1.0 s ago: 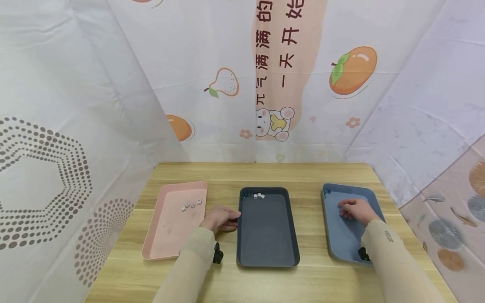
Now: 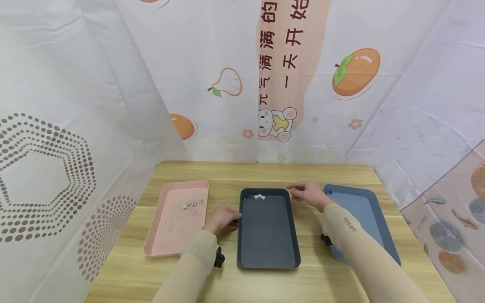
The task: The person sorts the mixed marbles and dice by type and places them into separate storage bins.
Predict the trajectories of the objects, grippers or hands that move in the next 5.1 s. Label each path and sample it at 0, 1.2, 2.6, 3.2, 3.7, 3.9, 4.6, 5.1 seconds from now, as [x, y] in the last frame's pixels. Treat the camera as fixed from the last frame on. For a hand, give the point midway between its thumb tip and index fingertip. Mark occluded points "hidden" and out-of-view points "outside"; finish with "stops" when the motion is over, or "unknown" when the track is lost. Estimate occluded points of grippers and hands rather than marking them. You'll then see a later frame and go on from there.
teal glass marble: [250, 197] [250, 197] [250, 197] [247, 202] [246, 202] [247, 202] [245, 206] [245, 209]
green glass marble: [245, 199] [245, 199] [245, 199] [244, 205] [244, 207] [244, 208] [243, 212] [243, 214]
right hand: [288, 190] [255, 199] [248, 201] [244, 204] [243, 205] [243, 205] [241, 211] [241, 215]

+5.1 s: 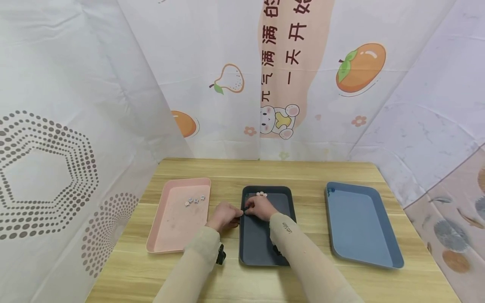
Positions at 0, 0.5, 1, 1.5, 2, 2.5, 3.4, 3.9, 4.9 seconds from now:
teal glass marble: [247, 206] [248, 206] [260, 197] [285, 184] [314, 181] [338, 185] [348, 201] [346, 207] [333, 193]
right hand: [243, 213] [244, 209] [258, 198] [283, 185] [314, 181] [338, 186] [350, 203] [348, 208] [349, 208]

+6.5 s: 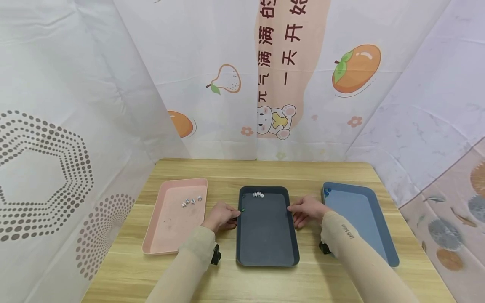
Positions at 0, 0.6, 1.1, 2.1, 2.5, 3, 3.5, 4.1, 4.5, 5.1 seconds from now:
green glass marble: [242, 210] [243, 210] [241, 210] [241, 206] [241, 205] [241, 207] [241, 208] [243, 207] [243, 202] [222, 191]
left hand: [238, 217] [238, 217] [237, 213] [239, 207] [241, 207] [241, 210] [240, 210] [242, 210] [243, 203] [225, 192]

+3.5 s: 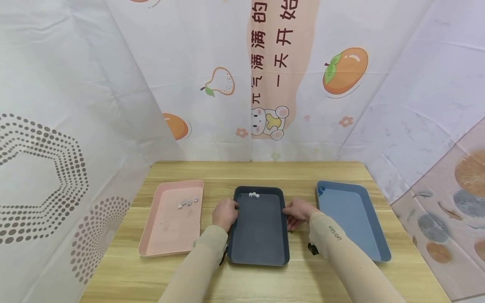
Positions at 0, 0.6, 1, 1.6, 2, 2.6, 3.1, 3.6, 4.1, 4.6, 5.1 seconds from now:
green glass marble: [236, 208] [238, 207] [239, 202] [218, 192] [193, 195] [195, 195] [201, 194] [206, 190] [221, 187] [240, 185] [259, 184]
left hand: [236, 211] [238, 210] [239, 203] [221, 193] [201, 194] [200, 195] [202, 194] [209, 190] [225, 186] [242, 185] [262, 185]
right hand: [283, 218] [283, 218] [283, 218] [283, 218] [282, 218] [283, 217] [283, 218] [283, 217] [283, 218] [283, 219] [283, 230]

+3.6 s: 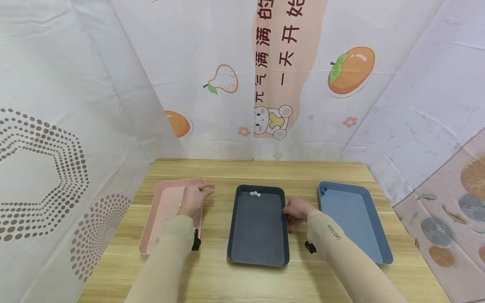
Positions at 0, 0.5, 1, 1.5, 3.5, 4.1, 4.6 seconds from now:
green glass marble: [208, 189] [223, 186] [242, 184] [261, 184] [320, 195] [319, 193] [315, 191]
left hand: [211, 189] [227, 185] [244, 184] [264, 185] [324, 198] [322, 196] [317, 193]
right hand: [284, 218] [284, 218] [285, 220] [284, 231] unknown

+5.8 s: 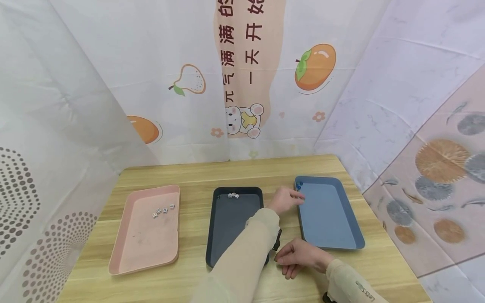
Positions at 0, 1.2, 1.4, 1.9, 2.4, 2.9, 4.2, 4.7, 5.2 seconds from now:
left hand: [304, 201] [303, 207] [298, 200] [265, 183] [230, 184] [212, 196] [210, 217] stops
right hand: [275, 264] [275, 264] [276, 264] [275, 264] [275, 263] [275, 262] [240, 203] [226, 199] [222, 199]

